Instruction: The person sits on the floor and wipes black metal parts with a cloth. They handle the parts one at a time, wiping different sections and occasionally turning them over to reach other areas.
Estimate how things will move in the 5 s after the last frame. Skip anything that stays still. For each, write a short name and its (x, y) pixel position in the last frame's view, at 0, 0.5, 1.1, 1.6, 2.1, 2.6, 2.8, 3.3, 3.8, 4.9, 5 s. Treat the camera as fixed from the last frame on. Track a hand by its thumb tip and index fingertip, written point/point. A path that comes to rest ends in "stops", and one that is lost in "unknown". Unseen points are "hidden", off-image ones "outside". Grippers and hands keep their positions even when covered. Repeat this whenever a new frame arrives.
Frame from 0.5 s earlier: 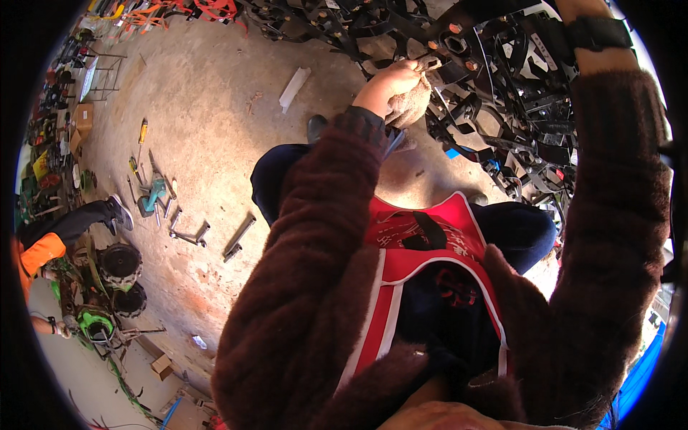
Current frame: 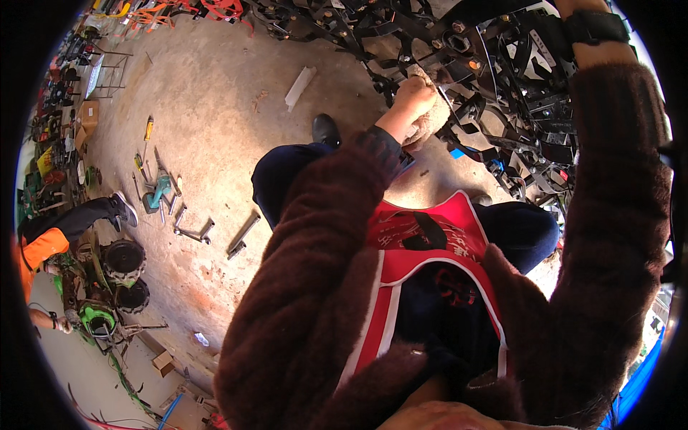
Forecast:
beige cloth: (430, 116) (479, 115) (447, 124) (488, 174) (500, 168) (485, 174) (569, 233) (534, 188) (496, 206) (482, 116) (482, 98)
left hand: (431, 89)/(423, 95) (480, 112)/(468, 111) (452, 108)/(458, 99) (495, 166)/(501, 152) (452, 93)/(460, 91) (513, 141)/(498, 132) (595, 236)/(587, 203) (584, 220)/(587, 188) (469, 136)/(461, 105) (426, 85)/(428, 61) (431, 85)/(427, 54)

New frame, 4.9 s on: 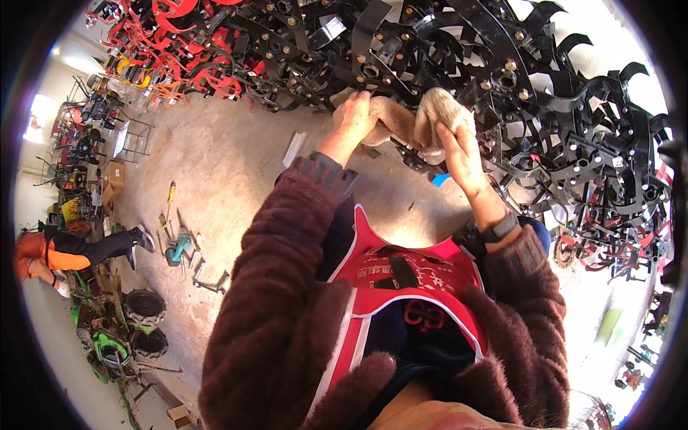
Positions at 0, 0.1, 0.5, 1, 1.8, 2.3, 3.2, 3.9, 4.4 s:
beige cloth: (414, 123) (411, 108) (400, 114) (399, 115) (405, 112) (408, 115) (430, 156) (397, 153) (394, 134)
left hand: (371, 117)/(368, 97) (376, 116)/(367, 93) (389, 115)/(377, 102) (387, 118)/(376, 105) (391, 115)/(376, 103) (392, 115)/(376, 104) (391, 158)/(397, 149) (372, 146)/(371, 136) (385, 128)/(367, 98)
right hand: (440, 128)/(437, 115) (424, 100)/(426, 87) (389, 66)/(389, 59) (397, 68)/(393, 69) (392, 49)/(390, 46) (393, 51)/(398, 46) (460, 133)/(450, 130) (422, 132)/(425, 131) (407, 104)/(410, 99)

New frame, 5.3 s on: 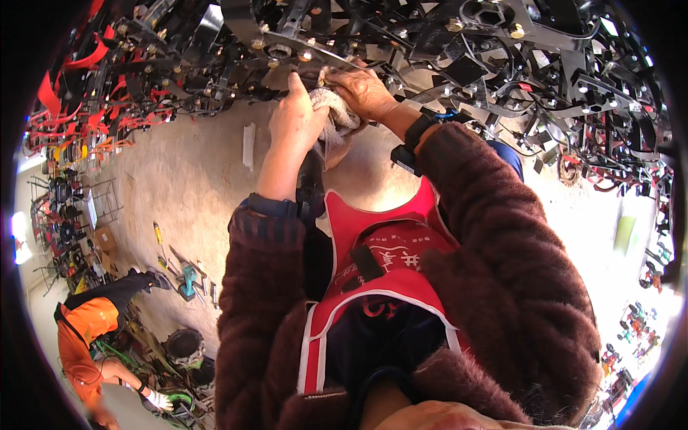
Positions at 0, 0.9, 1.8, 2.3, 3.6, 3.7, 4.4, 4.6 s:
beige cloth: (335, 118) (361, 145) (419, 172) (416, 153) (436, 167) (447, 144) (456, 120) (461, 132)
left hand: (325, 108)/(290, 76) (348, 155)/(351, 135) (403, 146)/(411, 145) (355, 127)/(339, 118) (375, 129)/(376, 131) (373, 121)/(377, 122) (389, 114)/(378, 110) (394, 129)/(397, 126)
right hand: (337, 90)/(328, 77) (376, 113)/(375, 110) (407, 216)/(401, 202) (475, 185)/(468, 162) (504, 185)/(501, 173) (514, 152)/(513, 139) (495, 104)/(495, 86) (509, 127)/(501, 112)

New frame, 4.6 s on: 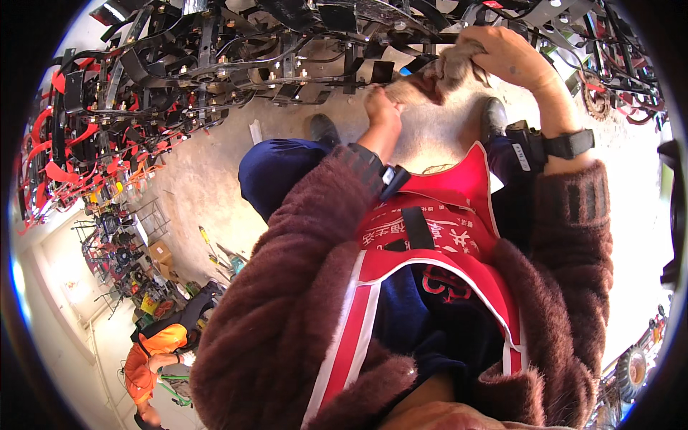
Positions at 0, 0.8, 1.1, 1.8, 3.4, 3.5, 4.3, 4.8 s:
beige cloth: (439, 75) (434, 111) (429, 111) (409, 120) (429, 132) (432, 133) (418, 126) (417, 127)
left hand: (377, 90)/(382, 86) (405, 66)/(410, 65) (392, 65)/(397, 65) (392, 77)/(399, 77) (399, 62)/(404, 62) (410, 68)/(415, 69) (403, 76)/(402, 76) (403, 76)/(401, 74)
right hand: (476, 54)/(463, 40) (460, 142)/(450, 128) (455, 147)/(446, 145) (439, 153)/(420, 146) (465, 194)/(446, 189) (462, 188)/(452, 183) (453, 156)/(442, 152) (444, 155)/(434, 147)

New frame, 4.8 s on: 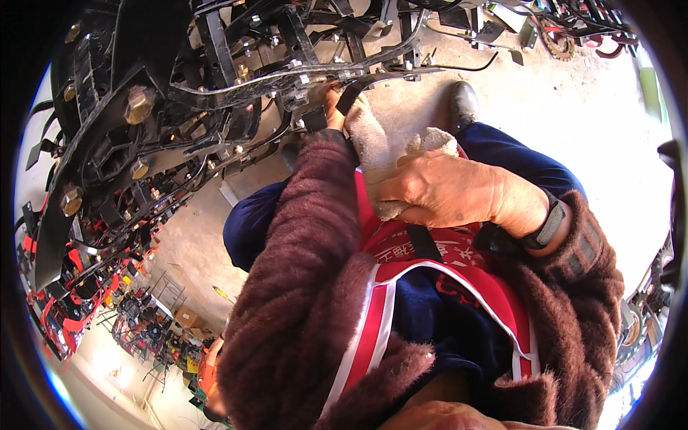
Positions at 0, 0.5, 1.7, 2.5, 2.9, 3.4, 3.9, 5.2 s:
beige cloth: (375, 156) (377, 148) (387, 146) (377, 122) (395, 108) (424, 72) (373, 92) (332, 124)
left hand: (346, 91)/(343, 89) (353, 92)/(348, 88) (369, 120)/(384, 116) (351, 89)/(345, 81) (371, 65)/(380, 63) (394, 43)/(409, 40) (333, 52)/(343, 42) (292, 107)/(290, 94)
right hand: (405, 213)/(393, 204) (396, 205)/(384, 201) (377, 132)/(376, 107) (395, 145)/(386, 101) (400, 139)/(387, 91) (446, 89)/(439, 58) (409, 119)/(391, 69) (385, 160)/(359, 105)

